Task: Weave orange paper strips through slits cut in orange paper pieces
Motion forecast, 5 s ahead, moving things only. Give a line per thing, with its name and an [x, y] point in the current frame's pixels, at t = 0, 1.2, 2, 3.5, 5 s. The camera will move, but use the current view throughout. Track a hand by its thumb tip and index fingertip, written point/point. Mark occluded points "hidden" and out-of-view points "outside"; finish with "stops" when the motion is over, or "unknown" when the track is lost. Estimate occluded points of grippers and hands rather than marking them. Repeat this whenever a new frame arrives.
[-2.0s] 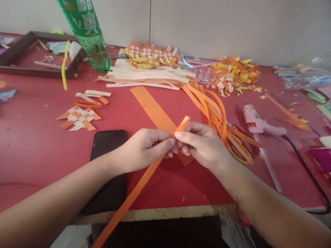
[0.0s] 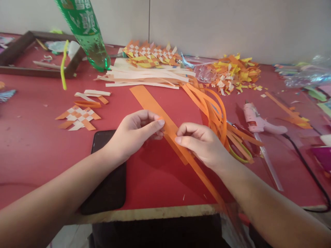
long narrow orange paper strip: [196, 168] [204, 188] [196, 172] [151, 114] [187, 158]
left hand: [167, 120]/[161, 124] [175, 144]/[172, 145] [159, 117]/[156, 122] [164, 117]/[160, 120] [158, 115]/[153, 117]

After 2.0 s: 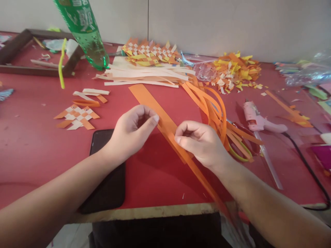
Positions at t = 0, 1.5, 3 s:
long narrow orange paper strip: [195, 171] [150, 113] [187, 157]

